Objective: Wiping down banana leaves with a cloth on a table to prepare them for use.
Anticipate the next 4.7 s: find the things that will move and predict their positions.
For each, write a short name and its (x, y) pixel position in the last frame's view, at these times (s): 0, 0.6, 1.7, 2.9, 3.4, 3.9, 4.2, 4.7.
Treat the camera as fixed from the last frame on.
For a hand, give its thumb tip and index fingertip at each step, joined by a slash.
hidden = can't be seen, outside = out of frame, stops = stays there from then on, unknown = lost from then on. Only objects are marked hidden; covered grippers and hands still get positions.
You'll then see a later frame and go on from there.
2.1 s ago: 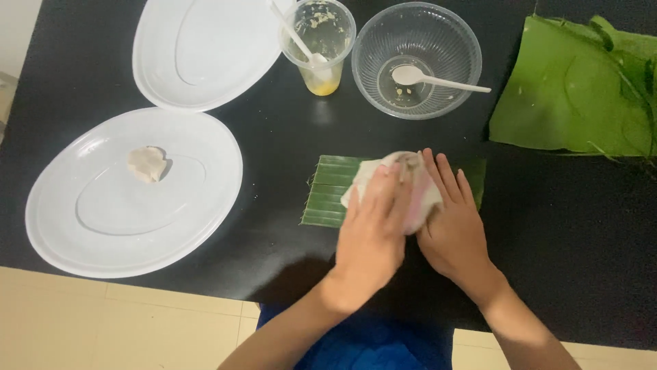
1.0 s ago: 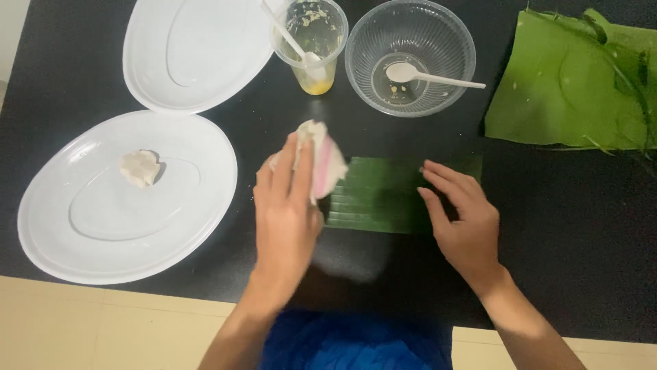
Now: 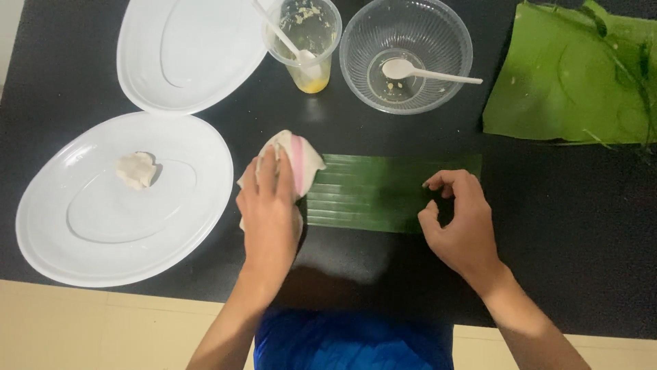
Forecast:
white cloth with pink stripe: (285, 175) (389, 188) (416, 221) (387, 188) (427, 186) (495, 173) (382, 187) (410, 187)
left hand: (280, 202)/(282, 154) (389, 214)/(404, 169) (384, 232)/(420, 203) (350, 205)/(340, 170) stops
right hand: (436, 208)/(432, 191) (425, 203)/(422, 157) (412, 233)/(420, 223) (378, 197)/(374, 162) (420, 197)/(417, 162) (505, 180)/(502, 145) (374, 200)/(372, 168) (412, 202)/(403, 165)

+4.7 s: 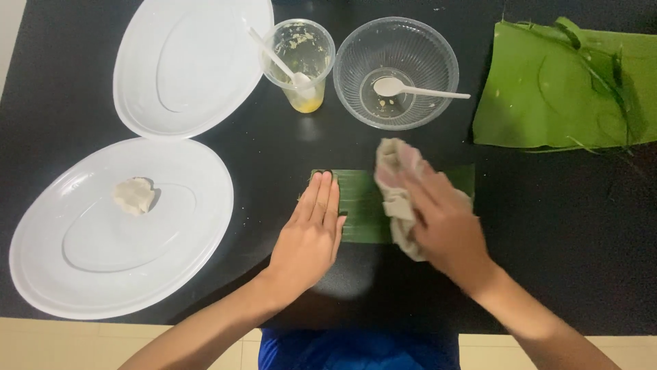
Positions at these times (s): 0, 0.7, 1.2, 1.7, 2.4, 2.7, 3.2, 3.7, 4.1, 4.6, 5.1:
white cloth with pink stripe: (407, 197) (519, 200) (540, 207) (541, 206) (529, 206) (527, 212) (526, 221) (370, 218) (441, 205) (489, 203) (366, 213)
small rectangular banana leaf piece: (390, 206) (390, 206) (388, 204) (380, 209) (377, 236) (365, 200) (381, 205) (416, 213) stops
left hand: (345, 219)/(336, 185) (336, 246)/(342, 200) (313, 230)/(342, 204) (306, 216)/(334, 207) (329, 233)/(339, 227) (283, 169)/(299, 163) (335, 230)/(320, 188) (349, 234)/(349, 196) (355, 231)/(346, 192) (354, 232)/(345, 193) (355, 237)/(354, 202)
right hand: (410, 212)/(399, 177) (527, 224)/(520, 169) (550, 225)/(544, 190) (549, 222)/(547, 189) (520, 220)/(541, 190) (526, 219)/(537, 193) (518, 210)/(530, 182) (364, 229)/(357, 194) (439, 216)/(435, 186) (494, 211)/(488, 182) (370, 229)/(343, 200)

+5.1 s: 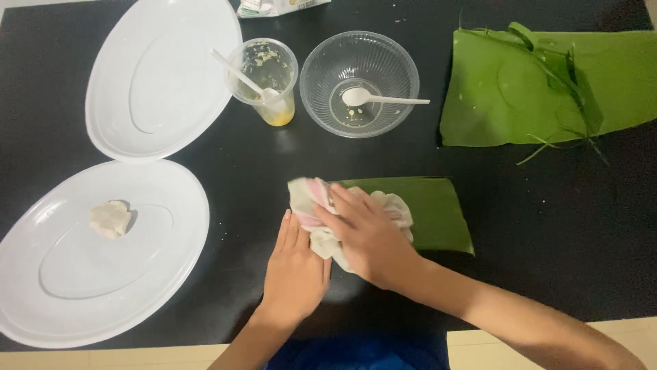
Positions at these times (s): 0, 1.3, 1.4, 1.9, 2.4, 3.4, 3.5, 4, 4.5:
white cloth with pink stripe: (339, 221) (478, 198) (467, 201) (361, 212) (458, 193) (390, 232) (395, 228) (381, 225) (297, 216)
left hand: (331, 246)/(327, 211) (330, 240)/(318, 203) (330, 241)/(318, 203) (328, 241)/(318, 204) (328, 240)/(317, 202) (377, 260)/(386, 200) (396, 259)/(389, 200) (365, 240)/(375, 201) (289, 232)/(276, 191)
right hand: (345, 237)/(315, 210) (501, 210)/(490, 180) (488, 202)/(462, 173) (368, 219)/(341, 192) (464, 203)/(454, 168) (413, 232)/(396, 196) (411, 230)/(411, 189) (401, 234)/(426, 180) (394, 234)/(402, 191)

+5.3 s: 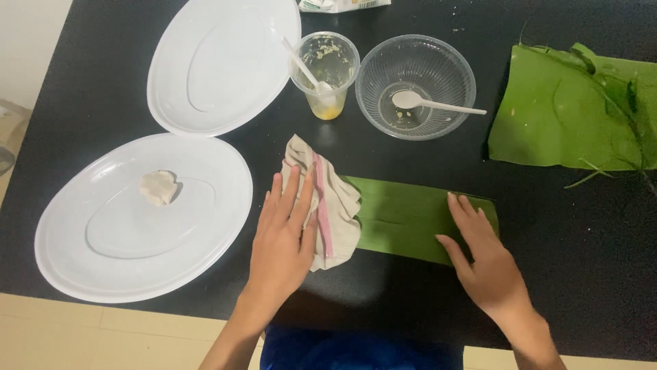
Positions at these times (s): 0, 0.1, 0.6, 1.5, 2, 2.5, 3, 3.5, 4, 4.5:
white cloth with pink stripe: (322, 206) (325, 207) (413, 225) (294, 197) (344, 209) (439, 247) (462, 238) (380, 212) (428, 215) (394, 237)
left hand: (311, 216)/(310, 175) (344, 222)/(314, 166) (412, 253)/(434, 208) (284, 217)/(287, 179) (317, 239)/(327, 184) (437, 288)/(442, 213) (424, 284)/(431, 247) (365, 246)/(362, 212) (370, 247)/(359, 209) (377, 261)/(384, 230)
right hand: (442, 245)/(453, 198) (437, 241)/(438, 199) (406, 245)/(398, 210) (411, 242)/(408, 201) (433, 250)/(439, 199) (419, 252)/(432, 217) (454, 230)/(450, 193) (375, 238)/(378, 195) (430, 231)/(433, 201) (392, 247)/(389, 221)

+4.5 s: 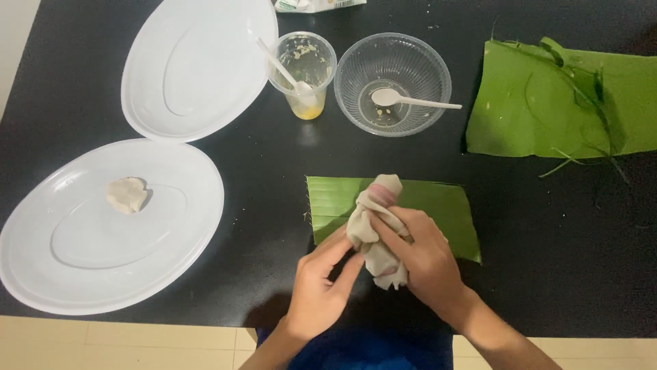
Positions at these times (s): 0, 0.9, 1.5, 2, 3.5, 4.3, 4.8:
white cloth with pink stripe: (378, 230) (418, 206) (512, 211) (520, 222) (569, 217) (440, 196) (448, 230)
small rectangular banana leaf piece: (392, 216) (392, 216) (372, 209) (377, 222) (392, 226) stops
left hand: (362, 254)/(367, 224) (341, 240)/(334, 208) (337, 245)/(315, 207) (317, 250)/(344, 211) (388, 257)/(394, 229) (357, 240)/(343, 202) (382, 250)/(352, 187)
right hand: (377, 240)/(372, 214) (419, 218)/(414, 188) (517, 221)/(519, 195) (518, 222)/(538, 190) (566, 197)/(568, 191) (443, 204)/(443, 174) (462, 231)/(489, 195)

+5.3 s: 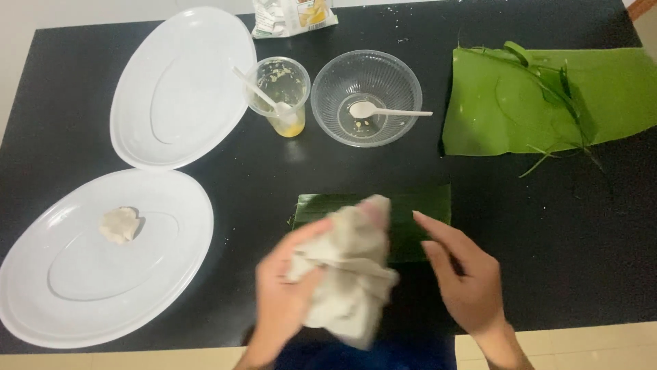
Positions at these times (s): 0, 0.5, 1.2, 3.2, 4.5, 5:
white cloth with pink stripe: (346, 269) (284, 242) (288, 244) (289, 244) hidden (358, 240)
small rectangular banana leaf piece: (374, 224) (427, 218) (514, 209) stops
large banana leaf piece: (549, 100) (549, 100) (549, 100) (627, 105) (355, 227) (355, 227)
left hand: (317, 274)/(327, 226) (259, 235)/(250, 208) (264, 234)/(254, 208) (264, 235)/(256, 208) unknown
right hand: (427, 249)/(417, 223) (500, 233)/(499, 212) (503, 184)/(511, 157) (590, 213)/(579, 184) (281, 284)/(257, 269) (348, 241)/(320, 228)

